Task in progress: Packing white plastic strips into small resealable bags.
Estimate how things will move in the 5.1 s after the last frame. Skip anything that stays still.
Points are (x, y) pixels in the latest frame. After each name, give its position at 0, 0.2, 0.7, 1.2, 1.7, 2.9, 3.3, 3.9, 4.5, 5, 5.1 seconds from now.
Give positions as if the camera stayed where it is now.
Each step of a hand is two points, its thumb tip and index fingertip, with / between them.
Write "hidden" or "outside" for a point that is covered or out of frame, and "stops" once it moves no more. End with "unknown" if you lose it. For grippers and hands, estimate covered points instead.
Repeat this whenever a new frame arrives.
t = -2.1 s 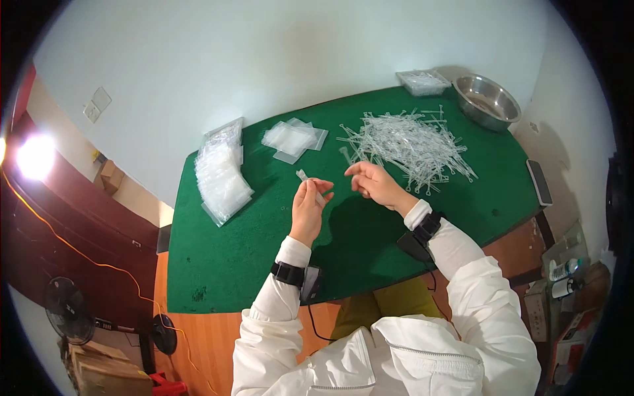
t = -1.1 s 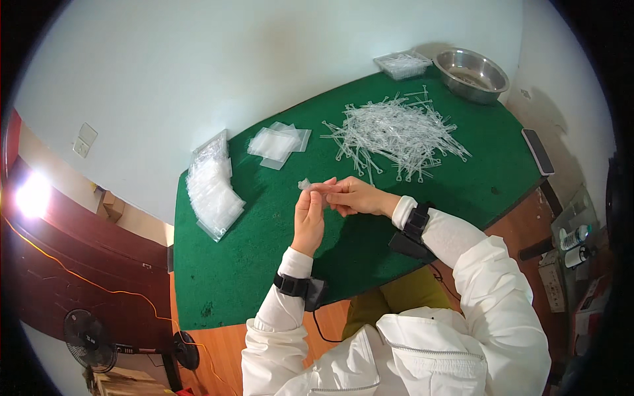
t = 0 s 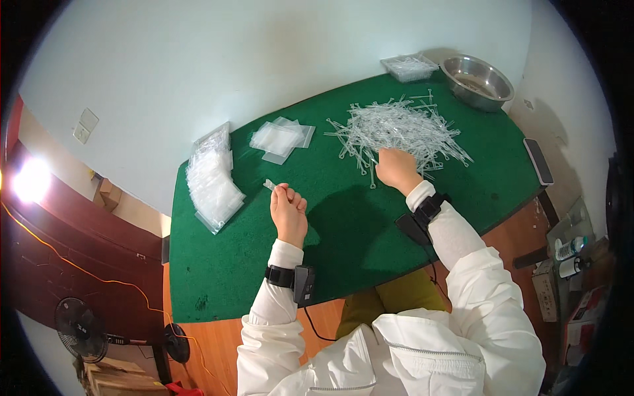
bundle of white plastic strips: (278, 191) (279, 191) (282, 189) (296, 187) (330, 199) (333, 196) (334, 192) (285, 185) (275, 186) (269, 188) (277, 186)
small clear resealable bag: hidden hidden hidden hidden hidden hidden hidden hidden (285, 139) (345, 193) (345, 193)
single white plastic strip: hidden hidden (375, 159) (343, 182) (342, 196) hidden hidden hidden hidden hidden hidden
left hand: (277, 185)/(287, 186) (278, 184)/(288, 186) (283, 184)/(292, 186) (296, 182)/(307, 185) (329, 190)/(342, 195) (339, 200)/(343, 202) (340, 196)/(345, 197) (284, 178)/(295, 176) (273, 178)/(284, 176) (265, 180)/(275, 178) (272, 179)/(282, 177)
right hand: (381, 166)/(386, 163) (384, 165)/(385, 165) (378, 156)/(382, 155) (349, 165)/(347, 168) (342, 183)/(345, 180) (338, 191)/(330, 184) (338, 191)/(329, 184) (302, 143)/(297, 133) (302, 147)/(302, 146) (378, 186)/(355, 163) (356, 198)/(341, 162)

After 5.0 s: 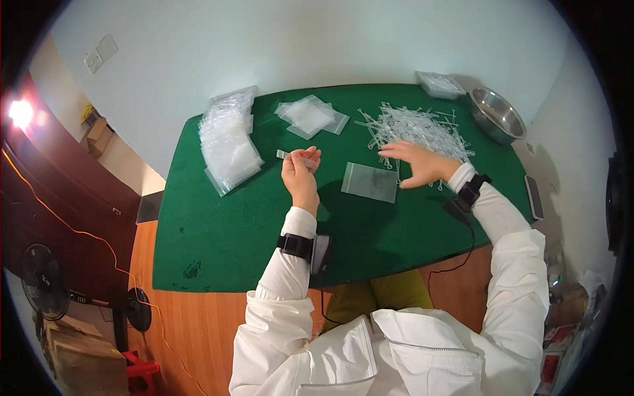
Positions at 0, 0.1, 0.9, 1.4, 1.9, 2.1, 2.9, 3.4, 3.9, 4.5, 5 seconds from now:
bundle of white plastic strips: (296, 159) (304, 159) (318, 164) (331, 162) (342, 163) (354, 172) (374, 184) (360, 176) (359, 176) (356, 166) (358, 180)
small clear resealable bag: (369, 182) (369, 182) (354, 171) (354, 172) (365, 185) (368, 186) (376, 189) (361, 177) (359, 175) (351, 157) (355, 172)
left hand: (294, 151)/(304, 151) (302, 151)/(311, 152) (311, 155)/(323, 155) (325, 153)/(339, 152) (341, 158)/(349, 160) (353, 166)/(358, 166) (355, 180)/(353, 174) (344, 159)/(341, 155) (340, 157)/(336, 154) (345, 159)/(346, 158) (352, 171)/(353, 174)
right hand: (402, 183)/(387, 156) (380, 190)/(371, 153) (346, 188)/(350, 145) (344, 184)/(347, 144) (349, 162)/(349, 136) (345, 156)/(342, 148) (362, 161)/(361, 159) (359, 150)/(352, 146) (363, 146)/(357, 144) (367, 166)/(363, 170) (366, 170)/(367, 176)

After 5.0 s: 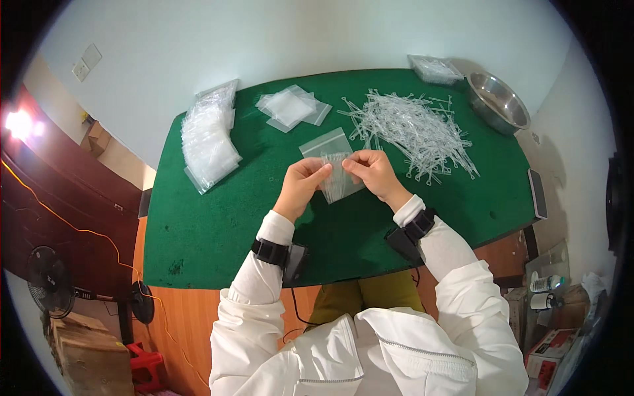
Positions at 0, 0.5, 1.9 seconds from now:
bundle of white plastic strips: (336, 174) (337, 167) (343, 155)
small clear resealable bag: (332, 165) (333, 158) (342, 147)
left hand: (328, 165)/(330, 168) (318, 159)/(326, 161) (314, 154)/(323, 144)
right hand: (344, 163)/(345, 169) (353, 151)/(353, 160) (350, 154)/(343, 146)

